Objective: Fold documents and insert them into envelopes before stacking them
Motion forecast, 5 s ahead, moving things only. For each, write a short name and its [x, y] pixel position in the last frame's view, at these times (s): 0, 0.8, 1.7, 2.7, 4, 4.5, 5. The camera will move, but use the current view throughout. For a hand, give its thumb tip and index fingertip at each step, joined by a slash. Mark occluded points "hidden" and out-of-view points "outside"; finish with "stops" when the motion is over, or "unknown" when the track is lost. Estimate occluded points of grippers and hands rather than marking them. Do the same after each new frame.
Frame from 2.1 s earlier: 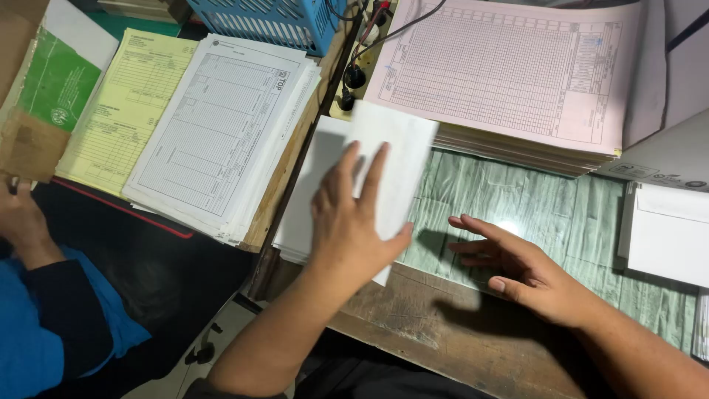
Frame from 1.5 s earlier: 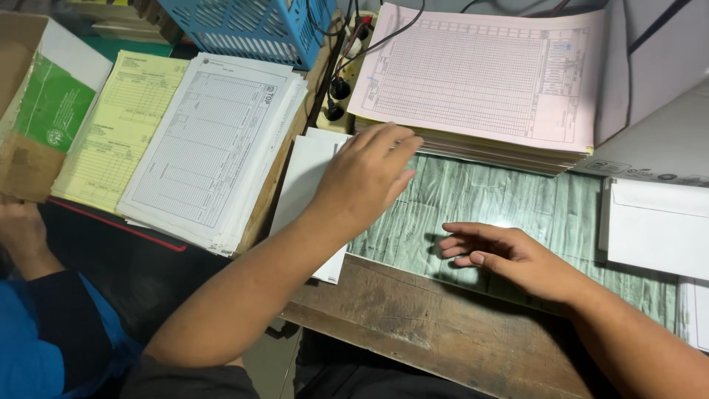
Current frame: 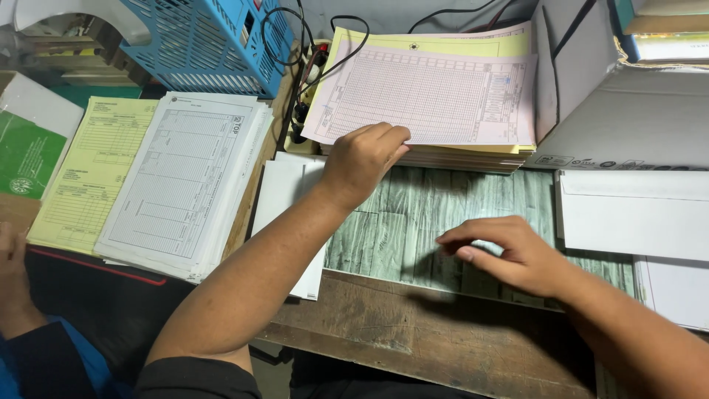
pink printed form: [423, 98] [509, 210] [446, 246] [417, 245] [409, 245] stops
left hand: [404, 144]/[404, 142] [433, 221]/[436, 224] [409, 264]/[431, 237] [408, 274]/[425, 240] [419, 276]/[422, 237] stops
right hand: [459, 248]/[437, 243] [547, 214]/[537, 200] [510, 231]/[534, 180] [482, 261]/[467, 244] [455, 282]/[447, 231] stops

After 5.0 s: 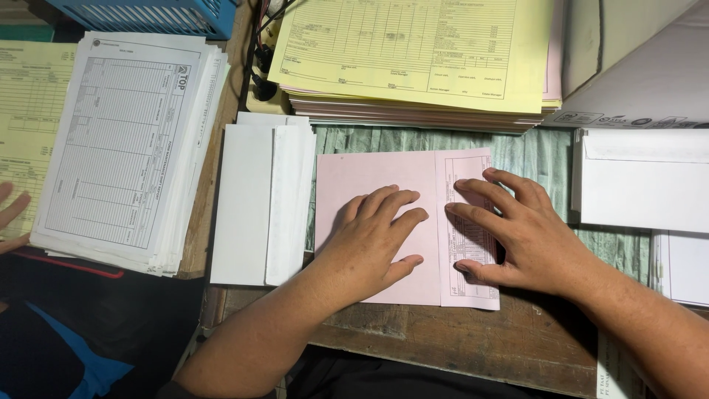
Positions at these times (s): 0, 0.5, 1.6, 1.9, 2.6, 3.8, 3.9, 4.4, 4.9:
left hand: [418, 260]/[424, 215] [417, 258]/[428, 209] [442, 274]/[437, 198] stops

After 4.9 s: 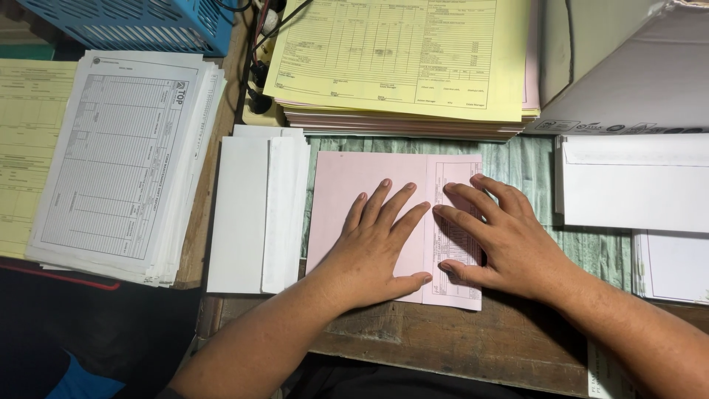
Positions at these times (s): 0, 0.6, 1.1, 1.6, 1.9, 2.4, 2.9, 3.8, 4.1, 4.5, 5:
left hand: [430, 278]/[426, 204] [430, 278]/[430, 204] [436, 283]/[435, 209] [435, 284]/[437, 208] [434, 294]/[432, 209] [405, 328]/[419, 251] [446, 292]/[429, 205] [441, 290]/[434, 208] stops
right hand: [443, 268]/[437, 208] [443, 269]/[436, 207] [445, 274]/[439, 211] [446, 274]/[440, 211] [445, 276]/[440, 211] [444, 275]/[440, 212] [441, 273]/[441, 215] [440, 248]/[454, 182] [450, 307]/[467, 226] [457, 385]/[460, 291] [438, 252]/[465, 172]

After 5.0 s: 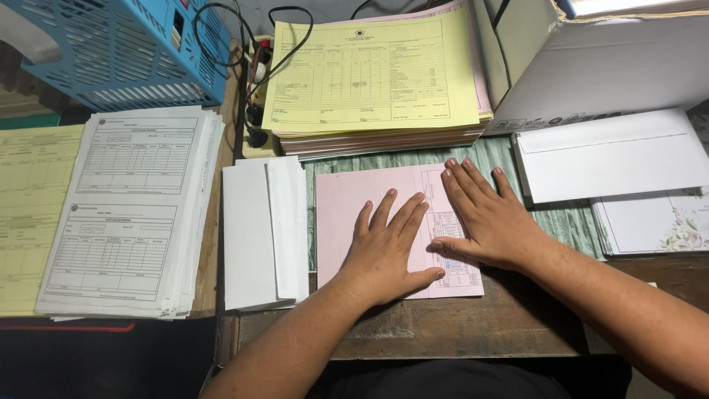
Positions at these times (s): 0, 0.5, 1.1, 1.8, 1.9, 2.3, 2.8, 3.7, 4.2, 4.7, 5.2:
pink printed form: [397, 232] [395, 230] [398, 230] [396, 229] [397, 229] [396, 230] [401, 226] [417, 217] [414, 213] [422, 223] [408, 220]
left hand: [443, 271]/[425, 202] [445, 275]/[424, 206] [446, 274]/[425, 207] [444, 272]/[426, 202] [444, 272]/[426, 202] [443, 270]/[419, 197] [440, 256]/[416, 187] [440, 267]/[437, 213] [446, 281]/[437, 219] [416, 254]/[419, 217] [419, 246]/[419, 200]
right hand: [433, 245]/[444, 172] [462, 368]/[463, 272] [429, 234]/[449, 169] [491, 394]/[482, 299] [499, 376]/[508, 350] [439, 226]/[443, 167] [454, 224]/[470, 151] [482, 235]/[465, 222] [469, 219]/[489, 165] [453, 224]/[443, 211] [441, 229]/[434, 208]

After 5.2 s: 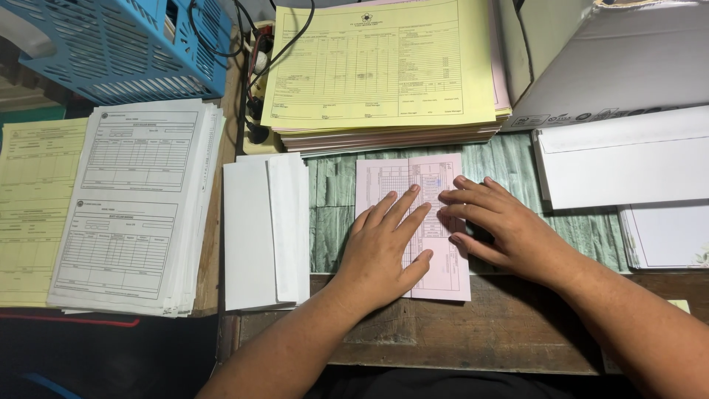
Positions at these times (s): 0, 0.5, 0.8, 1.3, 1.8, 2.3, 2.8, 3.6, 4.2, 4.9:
right hand: [449, 237]/[442, 215] [455, 247]/[452, 201] [456, 248]/[456, 203] [458, 249]/[458, 205] [462, 253]/[457, 202] [462, 253]/[456, 203] [458, 281]/[453, 184] [461, 306]/[442, 181] [440, 224]/[449, 156] [459, 225]/[483, 154]

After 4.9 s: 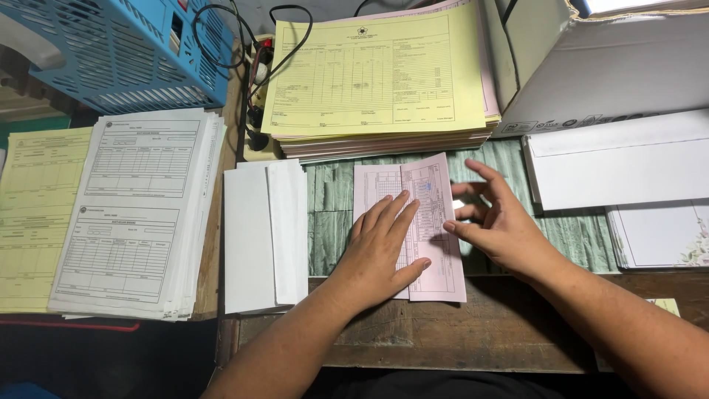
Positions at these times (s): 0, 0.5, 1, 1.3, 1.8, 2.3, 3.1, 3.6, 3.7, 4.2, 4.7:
pink printed form: [409, 229] [439, 176] [414, 232] [415, 237] [434, 240] [437, 239] [431, 243] stops
left hand: [427, 264]/[415, 204] [405, 229]/[394, 193] [392, 212]/[363, 177] [382, 223]/[360, 174] [412, 237]/[412, 231] [427, 249]/[417, 213] [443, 280]/[436, 227] stops
right hand: [451, 227]/[473, 160] [495, 208]/[499, 190] [464, 253]/[459, 250] [454, 262]/[446, 219] [456, 265]/[451, 217] [464, 272]/[444, 217] [464, 278]/[449, 194] [463, 278]/[449, 198] [465, 274]/[455, 200] stops

